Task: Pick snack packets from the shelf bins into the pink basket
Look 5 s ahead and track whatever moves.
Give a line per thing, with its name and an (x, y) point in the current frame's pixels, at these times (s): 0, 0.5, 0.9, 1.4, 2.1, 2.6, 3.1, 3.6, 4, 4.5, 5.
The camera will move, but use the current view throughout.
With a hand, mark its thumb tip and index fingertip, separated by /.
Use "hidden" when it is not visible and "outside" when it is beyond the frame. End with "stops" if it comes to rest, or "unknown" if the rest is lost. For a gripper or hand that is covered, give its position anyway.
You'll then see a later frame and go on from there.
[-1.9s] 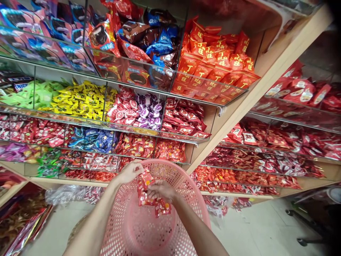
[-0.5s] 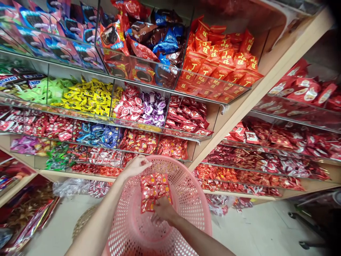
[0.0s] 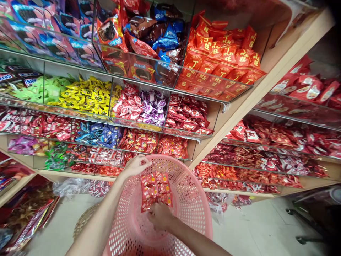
small red snack packet: hidden hidden hidden hidden (171, 150) (163, 174) (163, 180) stops

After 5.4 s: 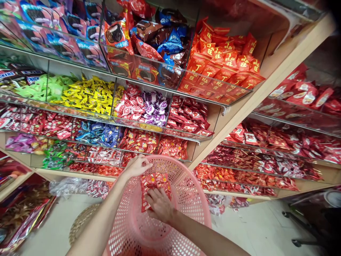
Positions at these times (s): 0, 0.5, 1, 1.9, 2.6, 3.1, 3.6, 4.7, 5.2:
small red snack packet: hidden hidden hidden (158, 213) (163, 202) (165, 201) stops
right hand: (147, 211)/(145, 197) (148, 210)/(144, 194) (148, 211)/(145, 192) (153, 220)/(160, 212) (168, 205)/(165, 194) (168, 192)/(170, 186) unknown

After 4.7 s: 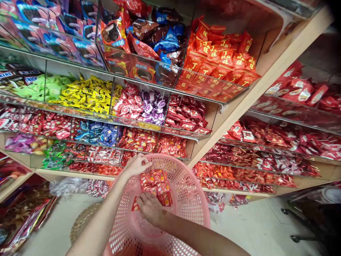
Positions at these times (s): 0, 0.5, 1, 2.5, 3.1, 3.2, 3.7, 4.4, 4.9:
right hand: (140, 207)/(139, 204) (142, 213)/(136, 199) (149, 178)/(147, 166) (165, 207)/(162, 195) (159, 174)/(160, 167) (160, 172)/(160, 166) (173, 193)/(166, 182) (167, 194)/(164, 188) (164, 212)/(164, 211)

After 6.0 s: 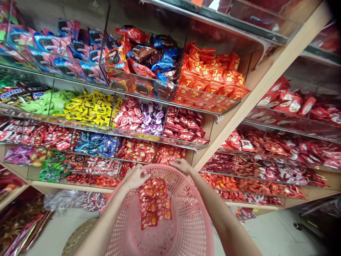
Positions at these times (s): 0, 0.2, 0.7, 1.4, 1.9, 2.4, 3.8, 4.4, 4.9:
small red snack packet: hidden (174, 162) (172, 167) (165, 178) (162, 180) (155, 192) (162, 201) (167, 201) (168, 200)
right hand: (171, 163)/(173, 166) (173, 159)/(177, 165) (175, 161)/(169, 166) (167, 174)/(162, 175) (161, 183)/(162, 176) (150, 199)/(153, 195) (160, 202)/(163, 201) (170, 190)/(171, 193) (177, 162)/(180, 161)

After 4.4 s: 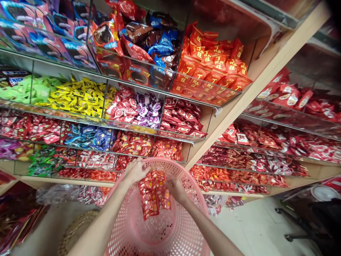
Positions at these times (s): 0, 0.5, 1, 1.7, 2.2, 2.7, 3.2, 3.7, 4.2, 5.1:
small red snack packet: hidden hidden hidden (172, 162) (161, 170) (167, 170) (164, 176) (158, 181) (157, 184) (154, 185)
right hand: (166, 182)/(167, 185) (173, 156)/(176, 154) (181, 153)/(178, 153) (179, 162)/(177, 166) (165, 174)/(167, 166) (173, 170)/(171, 171) (169, 174)/(170, 167) (163, 180)/(162, 178) (158, 187)/(161, 184) (153, 189)/(154, 187)

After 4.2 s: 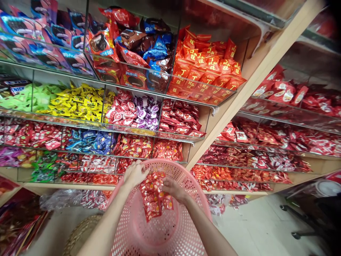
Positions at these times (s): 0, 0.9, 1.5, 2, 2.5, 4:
small red snack packet: hidden hidden hidden hidden (171, 150) (165, 194)
right hand: (160, 188)/(162, 185) (155, 190)/(156, 189) (170, 154)/(169, 152) (165, 146)/(167, 145) (170, 147)/(170, 148) (168, 192)/(174, 190)

